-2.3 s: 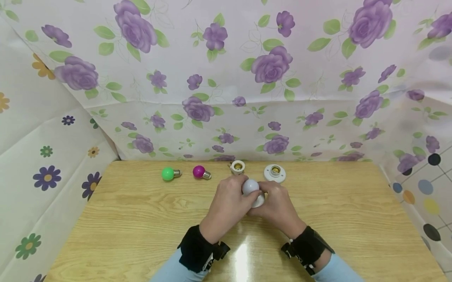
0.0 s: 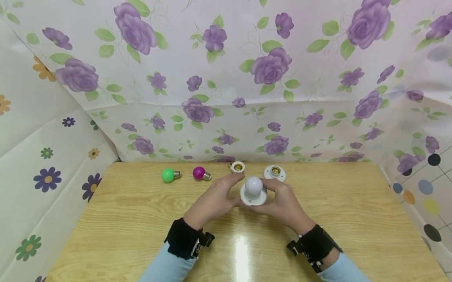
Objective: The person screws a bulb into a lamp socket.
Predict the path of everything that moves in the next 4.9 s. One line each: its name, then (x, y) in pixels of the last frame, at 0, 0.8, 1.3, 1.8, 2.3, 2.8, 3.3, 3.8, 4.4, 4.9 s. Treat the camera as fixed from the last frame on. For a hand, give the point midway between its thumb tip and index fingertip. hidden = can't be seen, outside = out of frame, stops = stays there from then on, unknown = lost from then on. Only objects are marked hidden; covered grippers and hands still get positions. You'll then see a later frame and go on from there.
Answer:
white light bulb: (254, 186) (250, 196) (248, 197) (226, 190) (192, 185) (157, 179) (133, 179) (137, 182) (141, 183) (139, 187)
white round lamp socket: (254, 197) (250, 203) (248, 205) (228, 197) (198, 191) (166, 184) (144, 184) (148, 188) (151, 190) (150, 192)
left hand: (242, 188) (247, 200) (246, 203) (226, 197) (196, 191) (165, 187) (144, 187) (147, 190) (150, 194) (149, 197)
right hand: (248, 194) (243, 201) (242, 201) (246, 197) (254, 190) (259, 189) stops

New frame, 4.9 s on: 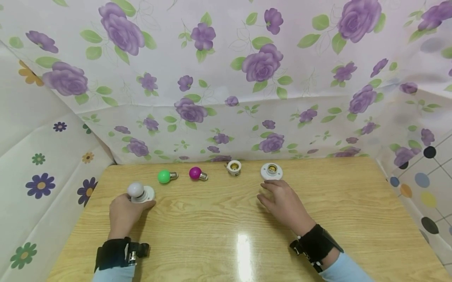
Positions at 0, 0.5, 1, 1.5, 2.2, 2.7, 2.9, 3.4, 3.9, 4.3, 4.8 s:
white round lamp socket: (271, 172) (271, 172) (271, 172) (271, 172) (271, 172) (270, 173) (269, 172) (262, 175) (256, 185) (254, 190) (252, 191)
left hand: (145, 199) (131, 184) (169, 174) (203, 184) (211, 189) (210, 190) (207, 188) (199, 176) (198, 168) (199, 172) (197, 174)
right hand: (256, 190) (259, 181) (263, 173) (265, 171) (267, 171) (265, 173) (264, 173) (259, 175) (252, 185) (250, 189) (248, 191)

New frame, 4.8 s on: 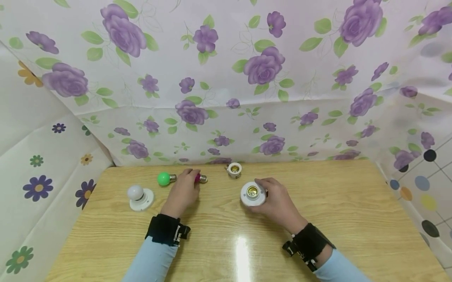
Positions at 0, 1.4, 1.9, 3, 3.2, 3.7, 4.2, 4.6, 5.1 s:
magenta light bulb: (198, 178) (214, 174) (226, 175) (244, 186) stops
left hand: (197, 177) (214, 168) (226, 172) (244, 186) (246, 183) stops
right hand: (248, 193) (244, 193) (242, 193) stops

